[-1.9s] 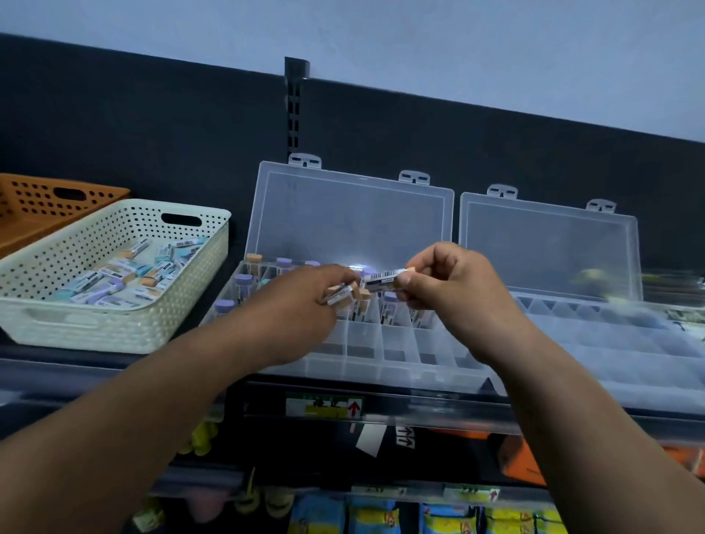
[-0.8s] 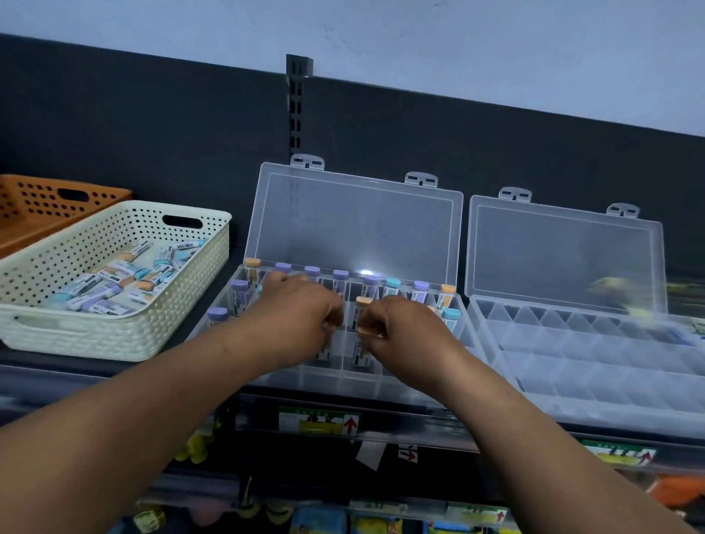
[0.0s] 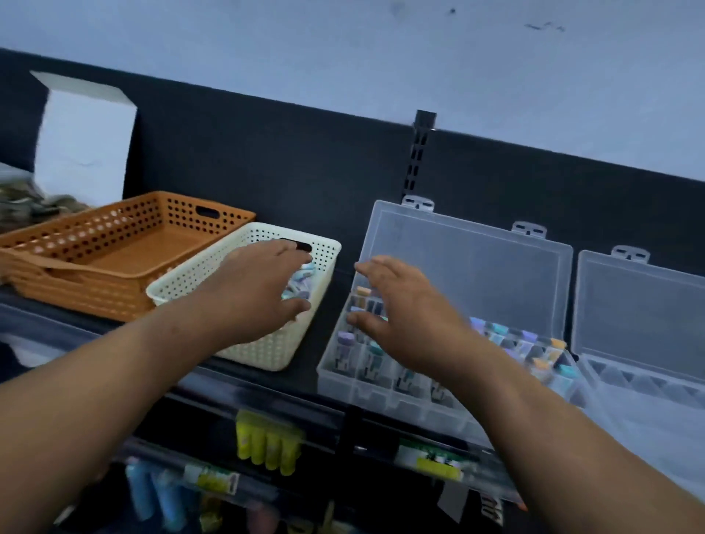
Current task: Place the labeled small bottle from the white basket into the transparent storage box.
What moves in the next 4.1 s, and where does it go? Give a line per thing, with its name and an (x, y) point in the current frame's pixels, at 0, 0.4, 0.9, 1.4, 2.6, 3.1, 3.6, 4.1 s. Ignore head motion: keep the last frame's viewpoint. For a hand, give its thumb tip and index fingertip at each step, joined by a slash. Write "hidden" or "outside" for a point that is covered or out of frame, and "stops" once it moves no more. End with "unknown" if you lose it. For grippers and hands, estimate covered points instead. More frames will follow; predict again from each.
orange-capped small bottle: hidden hidden hidden hidden (471, 321) (550, 378) (533, 405) (532, 402)
teal-capped small bottle: hidden hidden hidden hidden (537, 312) (602, 388) (565, 412) (563, 415)
left hand: (315, 298)/(317, 247) (209, 273)/(217, 223) (211, 269)/(222, 229) (211, 269)/(220, 230) (450, 300)/(459, 300) (529, 355)/(540, 358) (522, 381)/(525, 381) (529, 387)/(525, 360)
right hand: (343, 308)/(351, 251) (222, 286)/(240, 237) (225, 285)/(240, 277) (234, 288)/(248, 290) (529, 329)/(516, 318) (587, 376)/(581, 374) (553, 398)/(544, 394) (544, 391)/(536, 365)

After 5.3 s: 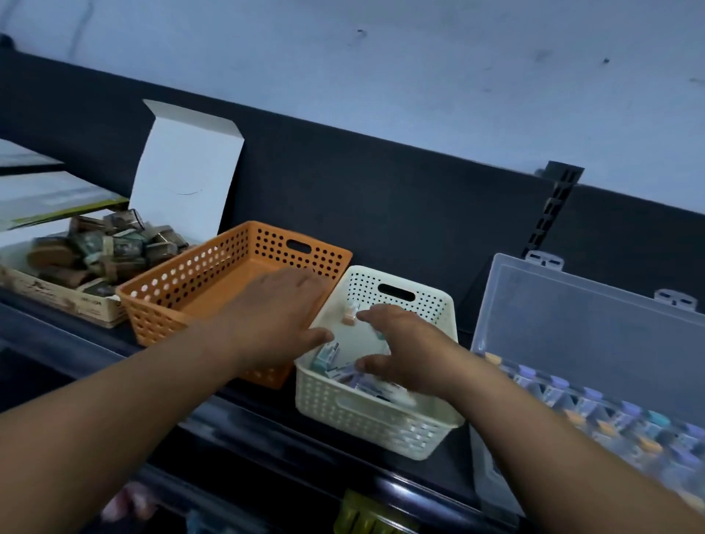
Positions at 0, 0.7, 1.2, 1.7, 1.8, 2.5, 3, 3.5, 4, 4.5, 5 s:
teal-capped small bottle: hidden hidden hidden (427, 328) (480, 340) outside outside outside outside outside (549, 357)
purple-capped small bottle: hidden hidden hidden (427, 351) (472, 363) outside outside outside outside outside hidden
left hand: (341, 331)/(340, 271) (341, 335)/(340, 274) (344, 335)/(343, 277) (415, 321)/(417, 327) (456, 331)/(461, 343) outside outside outside outside outside (502, 379)/(480, 331)
right hand: (351, 364)/(352, 308) (343, 383)/(340, 352) (344, 353)/(340, 348) (430, 340)/(417, 331) (470, 352)/(463, 338) outside outside outside outside outside (539, 345)/(546, 350)

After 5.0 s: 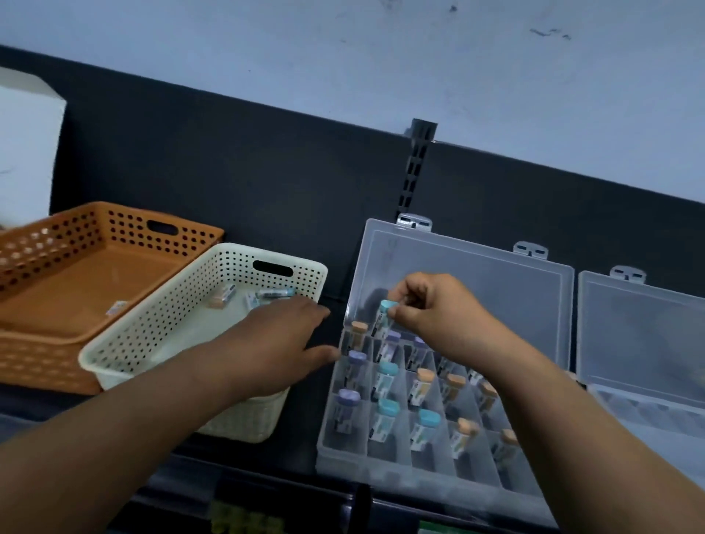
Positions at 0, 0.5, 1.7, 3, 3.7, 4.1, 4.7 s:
teal-capped small bottle: (383, 318) (361, 340) hidden hidden (360, 342) stops
teal-capped small bottle: hidden hidden hidden hidden (265, 258) (353, 277) (398, 314)
teal-capped small bottle: hidden hidden hidden (232, 304) (316, 261) (378, 263) (443, 322)
left hand: (345, 347)/(335, 300) (342, 343)/(333, 301) (234, 289)/(228, 243) (211, 295)/(215, 251) (259, 252)/(261, 254) (359, 284)/(352, 278) (396, 307)/(407, 294)
right hand: (386, 308)/(392, 312) (364, 332)/(367, 335) (260, 292)/(259, 263) (233, 307)/(235, 307) (306, 257)/(300, 251) (373, 274)/(374, 263) (450, 320)/(453, 309)

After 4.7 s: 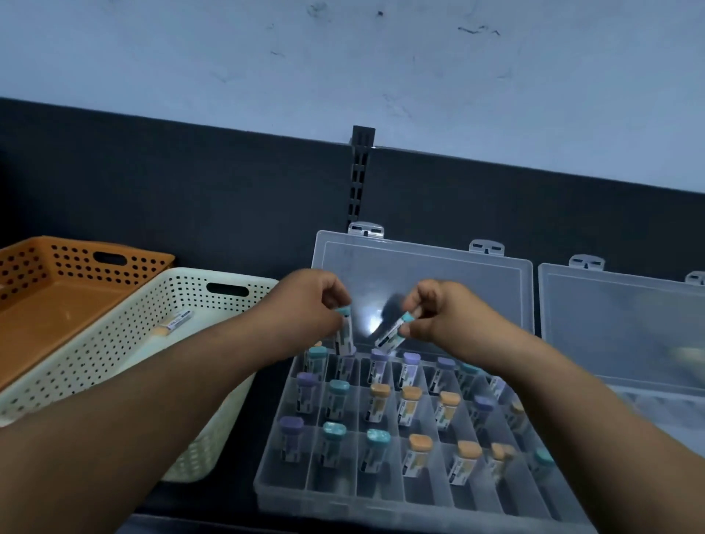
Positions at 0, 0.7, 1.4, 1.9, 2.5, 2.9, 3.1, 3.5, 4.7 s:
teal-capped small bottle: (345, 329) (346, 354) (338, 362) hidden hidden hidden hidden hidden hidden
teal-capped small bottle: (394, 333) (380, 366) (377, 366) hidden hidden hidden hidden hidden hidden
orange-capped small bottle: (197, 368) (197, 368) (197, 368) (197, 368) (197, 368) hidden hidden hidden (162, 327)
teal-capped small bottle: hidden hidden hidden hidden hidden (187, 337) (184, 337) (187, 338) (167, 297)
left hand: (343, 322)/(352, 307) (353, 340)/(364, 331) (339, 346)/(347, 334) (251, 321)/(246, 259) (153, 338)/(146, 276) (150, 337)/(146, 277) (149, 337)/(146, 278) (148, 336)/(144, 279) (144, 300)/(148, 260)
right hand: (401, 329)/(403, 318) (381, 355)/(374, 348) (380, 365)/(394, 350) (281, 335)/(282, 271) (177, 366)/(183, 307) (173, 371)/(178, 324) (168, 386)/(179, 339) (165, 369)/(188, 332) (157, 319)/(153, 310)

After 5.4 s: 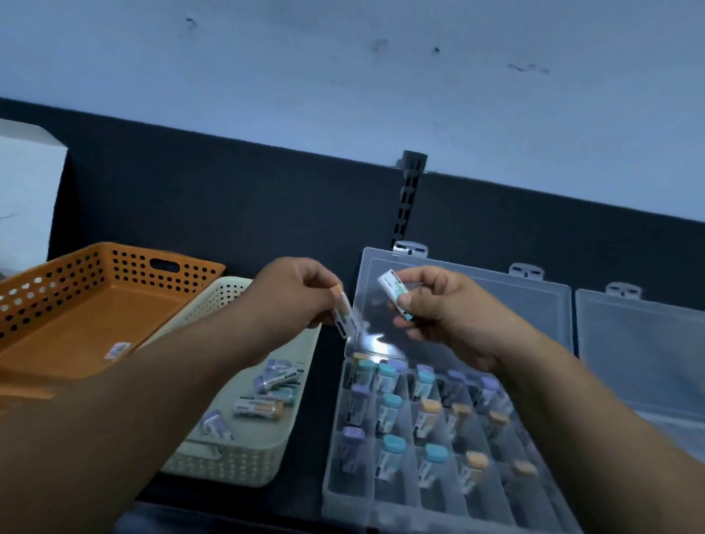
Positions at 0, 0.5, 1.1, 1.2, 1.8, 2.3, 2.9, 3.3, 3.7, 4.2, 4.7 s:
orange-capped small bottle: (344, 313) (460, 348) (456, 387) (456, 387) (448, 390) (450, 391) (448, 391) (448, 390) hidden hidden hidden
teal-capped small bottle: (397, 294) (503, 361) (499, 390) (497, 392) (484, 396) (483, 397) (484, 398) (489, 397) hidden hidden hidden
orange-capped small bottle: (222, 329) (222, 329) (222, 329) (222, 329) (222, 329) (222, 329) (222, 329) (222, 329) (222, 329) (222, 329) (236, 344)
left hand: (339, 293)/(343, 298) (463, 329)/(465, 333) (458, 369)/(465, 370) (456, 369)/(463, 369) (458, 378)/(450, 367) (453, 378)/(452, 373) (451, 375)/(449, 374) (448, 377)/(449, 371) (374, 334)/(367, 280) (207, 331)/(197, 275) (204, 349)/(201, 292)
right hand: (397, 302)/(389, 288) (522, 354)/(522, 345) (510, 378)/(512, 374) (507, 382)/(511, 380) (494, 395)/(504, 388) (500, 393)/(508, 392) (499, 392)/(502, 393) (494, 387)/(502, 381) (397, 346)/(398, 291) (228, 341)/(236, 284) (231, 346)/(237, 337)

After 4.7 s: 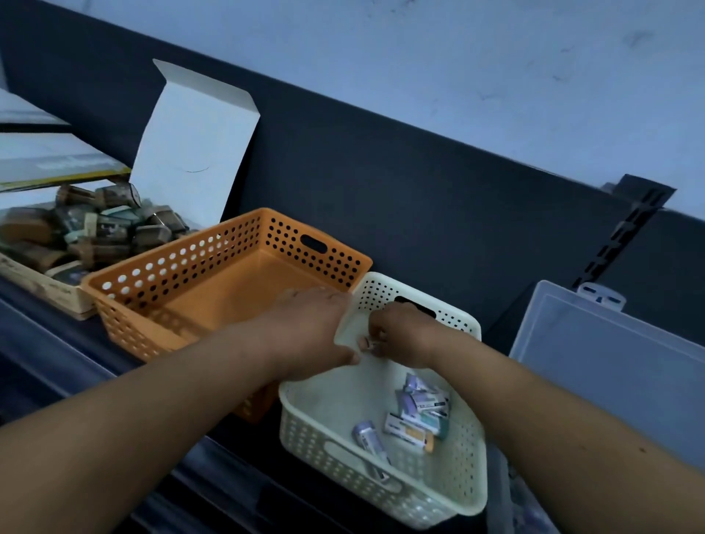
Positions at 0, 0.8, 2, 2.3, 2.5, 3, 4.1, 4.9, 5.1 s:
orange-capped small bottle: (369, 344) (418, 397) outside outside outside outside hidden hidden hidden
left hand: (366, 354)/(362, 288) (371, 345)/(375, 284) outside outside outside outside (660, 444)/(648, 351) (399, 355)/(398, 285) (399, 359)/(397, 291)
right hand: (369, 347)/(373, 337) (426, 404)/(417, 388) outside outside outside outside (687, 464)/(680, 384) (406, 412)/(401, 344) (417, 422)/(400, 362)

